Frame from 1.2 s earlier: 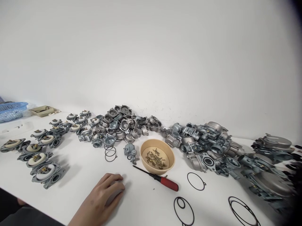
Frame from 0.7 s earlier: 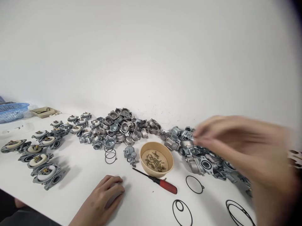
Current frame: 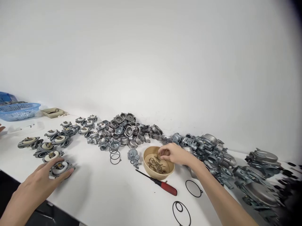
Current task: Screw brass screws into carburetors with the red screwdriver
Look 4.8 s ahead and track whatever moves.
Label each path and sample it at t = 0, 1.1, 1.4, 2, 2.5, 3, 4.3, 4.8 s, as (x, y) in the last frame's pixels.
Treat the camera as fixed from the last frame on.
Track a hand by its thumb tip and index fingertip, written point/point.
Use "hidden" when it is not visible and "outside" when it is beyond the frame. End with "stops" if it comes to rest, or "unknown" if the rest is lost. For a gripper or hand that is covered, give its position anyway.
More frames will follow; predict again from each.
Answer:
carburetor body with white float: (60, 169) (130, 186) (130, 189) (130, 194) (130, 195) (128, 195) (130, 196) (133, 191)
metal float bowl cover: hidden (141, 138) (146, 141) (154, 146) (150, 174) (137, 176) (131, 189) (137, 186)
left hand: (69, 165)/(62, 159) (140, 201)/(136, 179) (139, 204)/(137, 180) (129, 178)/(135, 179) (129, 183)/(133, 181) (129, 184)/(134, 182) (131, 204)/(135, 179) (133, 198)/(134, 172)
right hand: (160, 158)/(158, 157) (137, 138)/(140, 134) (142, 136)/(143, 136) (158, 140)/(151, 137) (156, 179)/(140, 166) (145, 185)/(134, 168) (142, 196)/(123, 195) (151, 161)/(142, 152)

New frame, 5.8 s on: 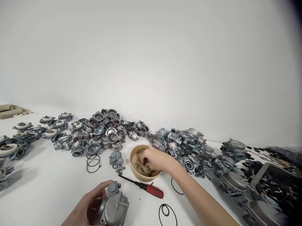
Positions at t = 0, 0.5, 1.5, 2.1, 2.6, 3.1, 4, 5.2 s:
carburetor body with white float: (111, 210) (111, 211) (111, 214) (110, 216) stops
brass screw: hidden (145, 160) (125, 200) (125, 204) stops
left hand: outside/(111, 183) outside/(112, 183) outside/(116, 183) outside/(117, 185) outside/(118, 186) outside/(111, 186) stops
right hand: (151, 164)/(141, 166) (149, 159)/(143, 161) (125, 199)/(124, 200) (126, 200)/(125, 206) (128, 201)/(125, 208) (146, 150)/(139, 150) (145, 160)/(139, 163) (154, 166)/(145, 161)

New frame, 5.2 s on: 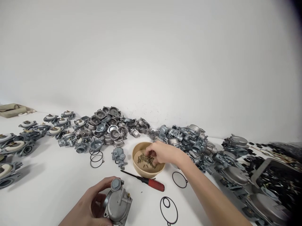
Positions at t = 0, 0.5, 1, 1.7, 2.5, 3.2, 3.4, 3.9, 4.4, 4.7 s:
carburetor body with white float: (115, 208) (114, 207) (114, 208) (115, 208) (117, 205) (110, 202) (109, 201) (116, 204) stops
metal float bowl cover: (118, 204) (118, 204) (117, 204) (118, 204) (121, 199) (113, 197) (113, 195) (120, 198) stops
brass screw: hidden hidden hidden (150, 159) (117, 191) (102, 213) (101, 214) (110, 207) (107, 195) (107, 194)
left hand: outside/(115, 179) outside/(115, 179) (109, 225)/(115, 179) outside/(115, 179) (117, 224)/(116, 178) (115, 221)/(121, 185) (118, 222)/(121, 184) outside/(117, 178) (115, 220)/(117, 183) (120, 216)/(118, 183)
right hand: (156, 161)/(146, 156) (156, 160)/(147, 158) (156, 151)/(151, 154) (157, 161)/(150, 161) (123, 188)/(119, 195) (106, 213)/(108, 221) (102, 216)/(108, 219) (140, 172)/(141, 176) (160, 190)/(154, 191) (161, 188)/(153, 182)

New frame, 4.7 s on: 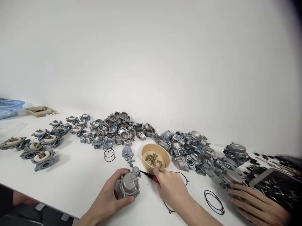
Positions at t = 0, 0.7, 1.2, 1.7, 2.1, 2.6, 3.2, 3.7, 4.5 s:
red-handled screwdriver: (154, 178) (145, 152) (145, 147) (144, 148) (144, 147) (142, 150) (146, 150) stops
left hand: (132, 196)/(130, 173) (133, 198)/(131, 179) (133, 197)/(131, 178) (132, 198)/(131, 180) (132, 198)/(131, 182) stops
right hand: (165, 182)/(158, 177) (158, 156)/(147, 147) (151, 154)/(141, 147) (151, 155)/(139, 146) (147, 161)/(136, 150) (140, 166)/(136, 157) (140, 169)/(138, 155) (144, 165)/(133, 155) (143, 164)/(135, 151)

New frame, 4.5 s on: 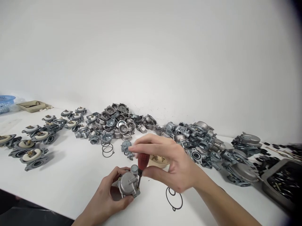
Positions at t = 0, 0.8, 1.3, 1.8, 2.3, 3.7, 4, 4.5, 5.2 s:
red-handled screwdriver: (142, 167) (143, 166) (141, 167) (141, 168) (142, 169) (134, 169) (129, 172) (124, 175) (110, 178)
brass screw: (119, 178) (120, 178) (120, 178) (120, 177) (120, 178) (123, 191) (123, 195) stops
left hand: (132, 196)/(128, 181) (131, 197)/(128, 180) (131, 197)/(129, 182) (131, 198)/(129, 182) (131, 197)/(128, 180) (132, 202)/(125, 166) (133, 203)/(125, 166) (133, 203)/(125, 165) (132, 202)/(128, 168)
right hand: (141, 169)/(128, 153) (138, 169)/(130, 146) (144, 164)/(127, 152) (144, 167)/(131, 159) (147, 169)/(136, 161) (138, 168)/(132, 146) (135, 171)/(123, 150) (136, 169)/(117, 150) (110, 179)/(92, 167)

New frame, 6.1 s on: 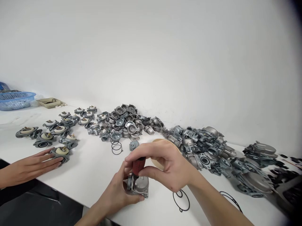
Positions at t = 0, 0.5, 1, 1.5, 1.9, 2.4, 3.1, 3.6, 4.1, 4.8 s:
carburetor body with white float: (137, 185) (137, 184) (137, 185) (137, 185) (137, 185) (130, 178) (131, 181) stops
metal float bowl cover: (141, 182) (141, 182) (141, 183) (141, 182) (141, 182) (135, 174) (140, 180) stops
red-handled screwdriver: (137, 169) (138, 163) (135, 168) (135, 161) (138, 162) (165, 164) (174, 177) (172, 178) (173, 179) (170, 178)
left hand: (141, 196)/(136, 164) (141, 196)/(136, 166) (141, 196)/(136, 165) (141, 195)/(136, 165) (141, 195)/(136, 164) (136, 185)/(131, 157) (140, 193)/(136, 166) (138, 197)/(138, 167) stops
right hand: (136, 168)/(122, 161) (131, 171)/(126, 152) (132, 173)/(123, 158) (128, 168)/(124, 147) (127, 169)/(127, 152) (172, 163)/(172, 159) (179, 173)/(173, 175) (174, 169)/(173, 176) (173, 168)/(172, 179) (172, 173)/(171, 177)

